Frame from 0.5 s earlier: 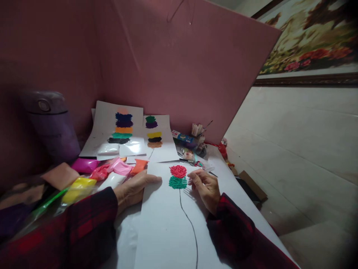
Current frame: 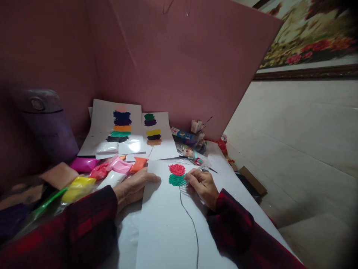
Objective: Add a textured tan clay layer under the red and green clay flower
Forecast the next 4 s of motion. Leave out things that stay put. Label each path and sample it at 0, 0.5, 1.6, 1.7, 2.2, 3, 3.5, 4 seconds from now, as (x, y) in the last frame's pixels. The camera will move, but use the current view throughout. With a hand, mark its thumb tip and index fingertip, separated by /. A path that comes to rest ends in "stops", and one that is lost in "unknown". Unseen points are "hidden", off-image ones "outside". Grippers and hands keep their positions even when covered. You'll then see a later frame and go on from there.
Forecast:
clear plastic fork-like texturing tool: (186, 179) (188, 177) (181, 175) (180, 175) stops
right hand: (187, 174)/(186, 182) (189, 169)/(188, 177) (182, 173)/(180, 172) (182, 173)/(179, 173) (182, 175)/(178, 176) stops

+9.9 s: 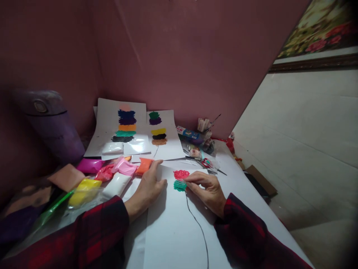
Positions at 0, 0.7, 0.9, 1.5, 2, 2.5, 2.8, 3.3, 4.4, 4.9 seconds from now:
clear plastic fork-like texturing tool: (184, 182) (183, 183) (185, 182) (184, 183) (189, 178) (197, 180) (191, 185) (190, 185) stops
left hand: (163, 179)/(163, 161) (163, 179)/(163, 161) (163, 179)/(163, 161) (163, 179)/(163, 161) (163, 179)/(163, 161) (161, 179)/(163, 162) (161, 179)/(163, 162) (163, 178)/(163, 162) (164, 169)/(162, 166) (164, 168)/(163, 166)
right hand: (188, 183)/(184, 182) (186, 184)/(182, 184) (187, 182)/(183, 181) (186, 185)/(183, 185) (192, 177)/(189, 177) (200, 172)/(200, 178) (193, 178)/(195, 185) (191, 178)/(193, 186) stops

